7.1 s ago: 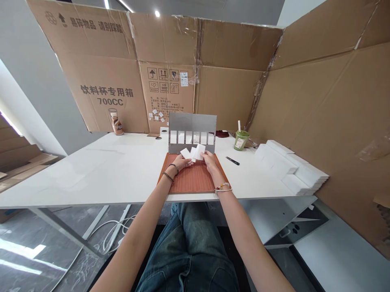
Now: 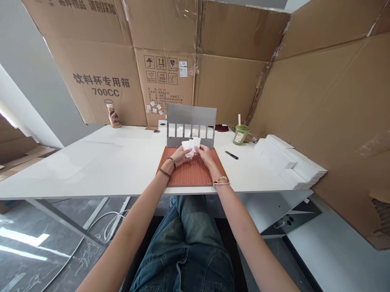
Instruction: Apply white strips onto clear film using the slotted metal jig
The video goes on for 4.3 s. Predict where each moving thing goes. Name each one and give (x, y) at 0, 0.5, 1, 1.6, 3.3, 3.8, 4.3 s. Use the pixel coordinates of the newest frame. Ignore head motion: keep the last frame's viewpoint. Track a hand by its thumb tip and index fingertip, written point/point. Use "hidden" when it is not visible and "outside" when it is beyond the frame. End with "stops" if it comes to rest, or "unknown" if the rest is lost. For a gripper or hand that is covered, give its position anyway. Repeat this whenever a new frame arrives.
bunch of small white strips: (191, 147) (182, 146) (184, 145) (185, 145) (184, 146) (186, 147) (189, 145)
left hand: (191, 145)/(193, 145) (180, 140)/(183, 140) unknown

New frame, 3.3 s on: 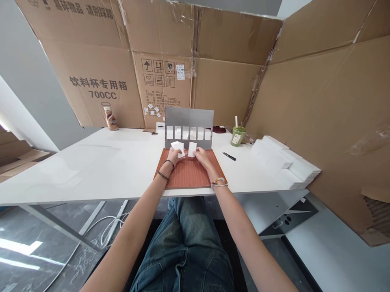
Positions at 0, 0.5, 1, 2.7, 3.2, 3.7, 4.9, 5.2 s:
bunch of small white strips: (182, 148) (185, 149) (188, 147) (190, 148) stops
right hand: (191, 149)/(192, 149) (192, 149)/(192, 149) (195, 147)/(196, 147) (196, 146)/(196, 148) (196, 147)/(196, 147) (200, 145)/(200, 147) (202, 144)/(202, 144) (195, 148)/(194, 150)

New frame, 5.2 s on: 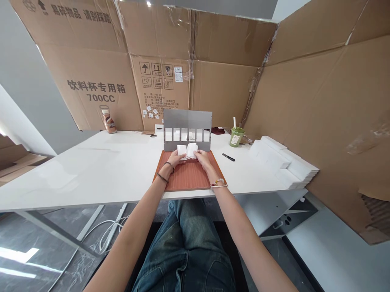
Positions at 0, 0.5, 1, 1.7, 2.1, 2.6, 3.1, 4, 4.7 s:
left hand: (187, 151)/(188, 150) (187, 150)/(188, 151) (185, 149)/(186, 149) (185, 148)/(187, 149) (184, 148)/(185, 147) (183, 148)/(185, 148) (184, 148)/(185, 148) (184, 148)/(185, 148) (179, 147)/(179, 146)

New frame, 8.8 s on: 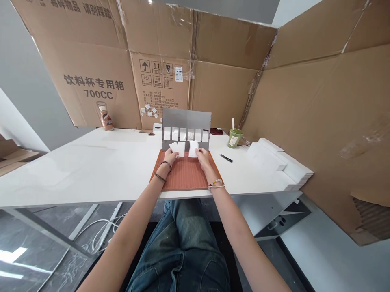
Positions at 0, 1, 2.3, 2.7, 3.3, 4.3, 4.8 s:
bunch of small white strips: (184, 148) (186, 149) (192, 149) (193, 149) (188, 149) stops
left hand: (179, 148)/(179, 147) (181, 149)/(182, 150) (181, 148)/(183, 149) (181, 148)/(182, 148) (183, 148)/(185, 148) (189, 152)/(191, 152) (189, 150)/(191, 150)

